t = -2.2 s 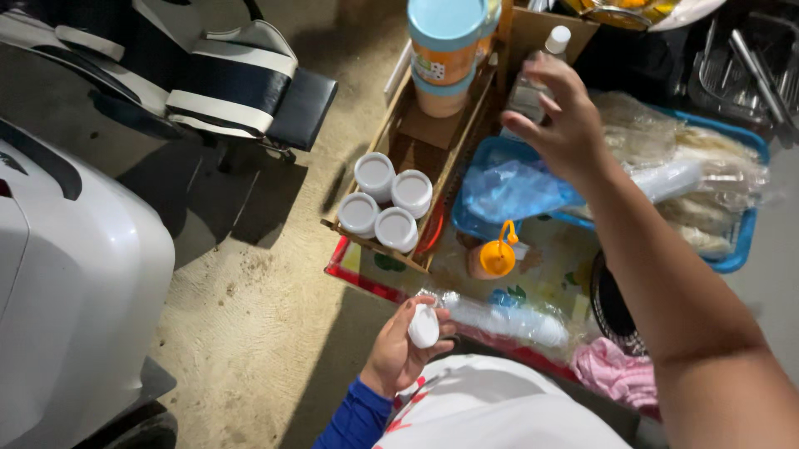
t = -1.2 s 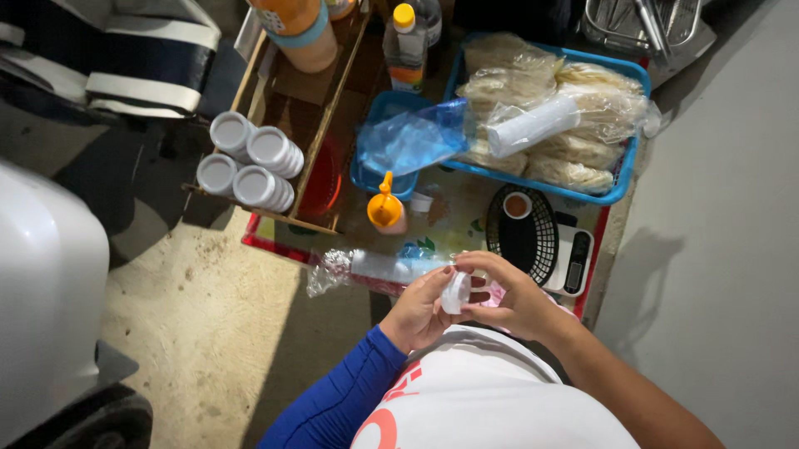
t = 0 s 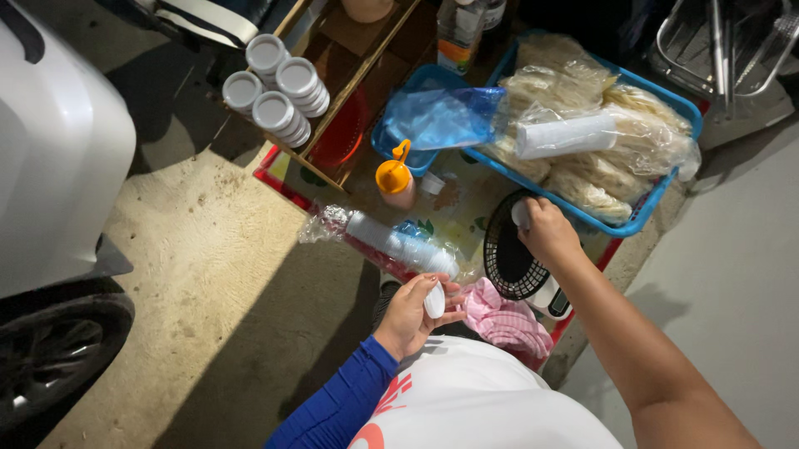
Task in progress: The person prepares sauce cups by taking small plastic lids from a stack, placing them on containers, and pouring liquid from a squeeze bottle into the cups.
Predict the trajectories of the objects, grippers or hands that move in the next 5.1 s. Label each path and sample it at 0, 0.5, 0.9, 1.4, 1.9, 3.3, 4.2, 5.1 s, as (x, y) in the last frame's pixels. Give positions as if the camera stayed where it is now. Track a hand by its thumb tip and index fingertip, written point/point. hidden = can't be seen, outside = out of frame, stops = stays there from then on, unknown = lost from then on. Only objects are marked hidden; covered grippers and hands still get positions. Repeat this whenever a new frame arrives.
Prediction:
squeeze bottle with orange cap: (396, 182) (396, 182) (396, 182) (396, 182) (396, 182) (396, 182) (397, 198) (622, 312)
small white sauce cup: (521, 216) (520, 234) (508, 258) (483, 243) (401, 149) (308, 54) stops
small white sauce cup: (432, 185) (432, 185) (432, 185) (432, 185) (432, 185) (432, 185) (432, 185) (480, 206)
small white plastic lid: (519, 213) (519, 232) (509, 256) (482, 241) (397, 142) (307, 51) stops
small white plastic lid: (433, 301) (443, 296) (474, 261) (444, 241) (358, 212) (372, 218) (346, 218) (408, 209)
left hand: (431, 279)/(446, 279) (447, 269)/(454, 271) (494, 251)/(498, 250) (470, 243)/(475, 235) (377, 189)/(391, 181) (388, 216)/(391, 212) (343, 224)/(343, 211) (466, 220)/(469, 219)
right hand: (520, 233)/(526, 199) (517, 251)/(519, 215) (500, 284)/(504, 233) (488, 218)/(484, 231) (412, 145)/(412, 140) (460, 205)/(449, 212) (421, 186)/(404, 193) (653, 327)/(603, 291)

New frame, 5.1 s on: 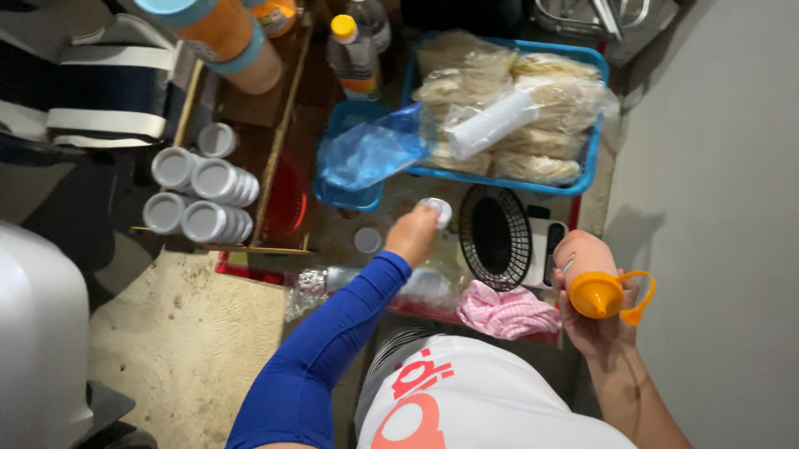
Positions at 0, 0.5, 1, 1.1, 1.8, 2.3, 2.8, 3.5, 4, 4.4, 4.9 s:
squeeze bottle with orange cap: (589, 274) (624, 297) (625, 277) (622, 273) (577, 252) (572, 249) (570, 251) (572, 251) (572, 240) (578, 221) (570, 203)
small white sauce cup: (434, 212) (504, 265) (495, 261) stops
small white sauce cup: (434, 212) (505, 251) (509, 235) (496, 229) stops
left hand: (428, 227)/(430, 225) (500, 263)/(499, 258) (520, 240)/(519, 236) (529, 249)/(523, 258) (468, 280)/(464, 271) (466, 275)/(463, 266) (463, 274)/(461, 264) (463, 275)/(461, 266) (466, 271)/(463, 262) (469, 248)/(466, 238) (466, 233)/(462, 225)
right hand: (626, 271)/(572, 252) (650, 287)/(594, 279) (636, 275)/(593, 257) (625, 268)/(592, 248) (540, 270)/(561, 228) (540, 266)/(557, 227) (539, 263)/(556, 223) (542, 262)/(558, 218) (545, 254)/(568, 209) (552, 235)/(576, 189) (542, 219)/(562, 181)

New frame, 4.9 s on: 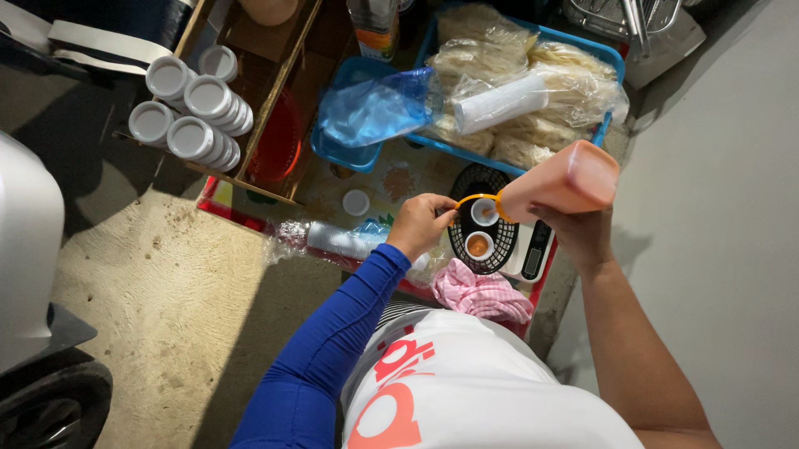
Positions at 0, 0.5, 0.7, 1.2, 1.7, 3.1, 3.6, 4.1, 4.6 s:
squeeze bottle with orange cap: (557, 186) (555, 184) (555, 183) (556, 181) (564, 185) (571, 197) (556, 204) (554, 205) (466, 196)
left hand: (454, 213)/(453, 205) (453, 211)/(452, 204) (453, 212)/(452, 205) (454, 212)/(452, 204) (462, 208)/(460, 200) (486, 202)/(487, 195) (472, 204)/(473, 199) (467, 204)/(468, 197) (436, 159)/(432, 167)
right hand: (531, 208)/(557, 173) (529, 207)/(556, 167) (528, 206)/(555, 166) (529, 204)/(556, 168) (539, 205)/(565, 169) (576, 199)/(583, 183) (551, 208)/(584, 193) (541, 211)/(583, 195) (505, 188)/(465, 174)

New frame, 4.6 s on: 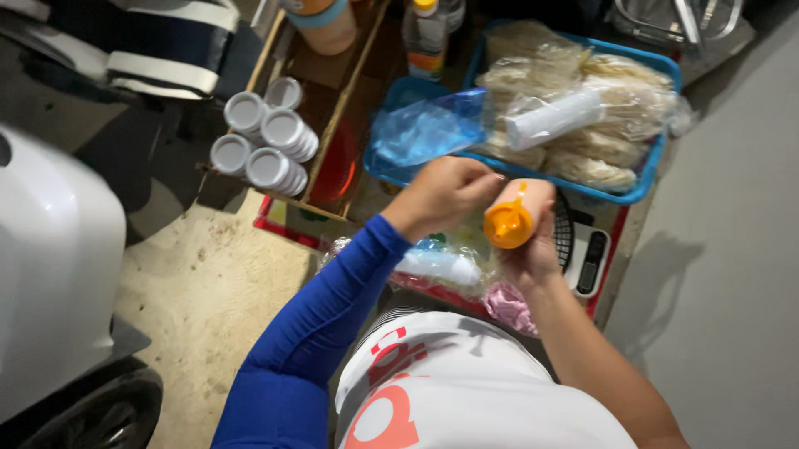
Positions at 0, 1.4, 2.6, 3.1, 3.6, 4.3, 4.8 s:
squeeze bottle with orange cap: (516, 215) (454, 201) stops
small white sauce cup: (529, 264) (529, 264) (532, 269) (558, 277) (539, 286) (437, 238) (392, 226)
small white plastic lid: hidden (489, 266) (536, 267) (562, 278) (541, 288) (431, 239) (385, 226)
small white plastic lid: hidden (479, 269) hidden (516, 262) (495, 275) (406, 243) (359, 231)
left hand: (495, 183)/(489, 190) (497, 287)/(489, 253) (516, 261)/(513, 258) (545, 271)/(542, 270) (522, 277)/(522, 277) (434, 246)/(435, 234) (378, 231)/(394, 220)
right hand: (559, 206)/(513, 192) (495, 275)/(492, 266) (534, 262)/(539, 249) (562, 255)/(550, 254) (537, 254)/(528, 271) (450, 204)/(438, 212) (421, 230)/(414, 212)

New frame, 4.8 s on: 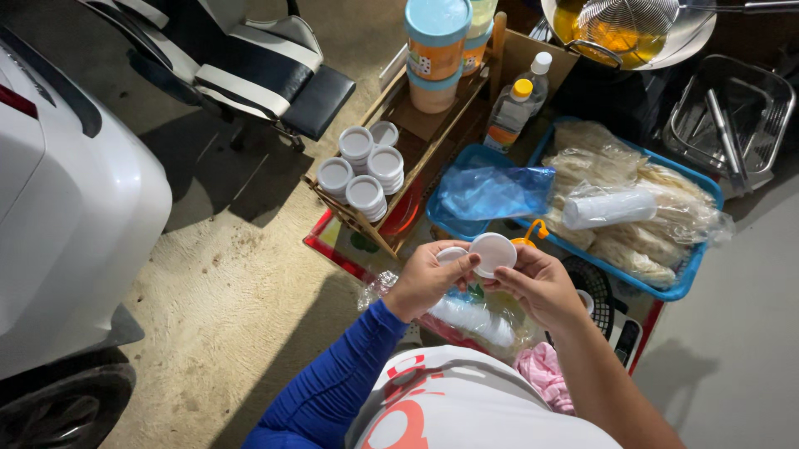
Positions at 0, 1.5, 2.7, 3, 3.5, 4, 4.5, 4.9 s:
small white sauce cup: (492, 257) (439, 260) (372, 133) (377, 144) stops
small white sauce cup: (584, 302) (584, 302) (584, 302) (584, 302) (584, 302) (568, 312) (620, 355) (590, 344)
small white plastic lid: (492, 254) (438, 258) (370, 130) (378, 141) stops
small white plastic lid: (451, 256) (397, 256) (379, 268) (395, 263) (551, 304) (586, 311) (643, 357) (610, 350)
left hand: (474, 259)/(482, 254) (421, 249)/(434, 262) (386, 260)/(406, 258) (405, 269)/(415, 258) (553, 326)/(556, 293) (575, 329)/(583, 299) (631, 370)/(647, 343) (620, 378)/(614, 325)
right hand: (503, 269)/(495, 253) (451, 252)/(441, 243) (381, 122)/(391, 124) (442, 154)/(446, 147) (655, 322)/(654, 309) (697, 435)/(700, 418) (653, 364)/(633, 352) (605, 327)/(583, 330)

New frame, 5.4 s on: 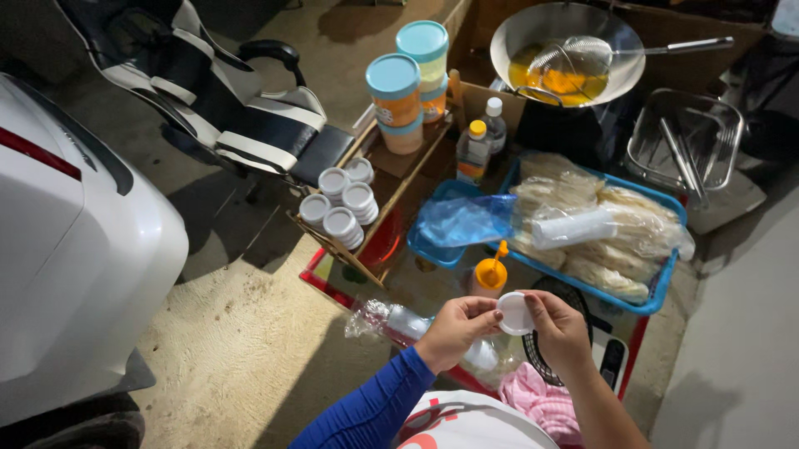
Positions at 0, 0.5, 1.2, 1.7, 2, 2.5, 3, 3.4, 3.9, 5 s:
small white sauce cup: (514, 314) (486, 312) (480, 317) (464, 297) (440, 227) (357, 160) (346, 153) (346, 153) (346, 153) hidden
small white plastic lid: (514, 312) (485, 309) (479, 314) (462, 294) (438, 224) (355, 157) (344, 149) (344, 149) (344, 149) hidden
left hand: (497, 314)/(506, 308) (471, 301)/(482, 301) (464, 301)/(473, 303) (445, 285)/(455, 284) (412, 288)/(419, 276) (357, 319)/(365, 306) (363, 310)/(372, 302) (404, 297)/(408, 303) (487, 314)/(485, 320) (394, 337)/(392, 332)
right hand: (532, 300)/(518, 298) (505, 306)/(491, 299) (497, 313)/(486, 304) (484, 295)/(473, 290) (458, 226)/(456, 225) (367, 152)/(369, 156) (363, 148)/(370, 152) (503, 193)/(498, 187) (650, 296)/(648, 290) (503, 375)/(499, 361)

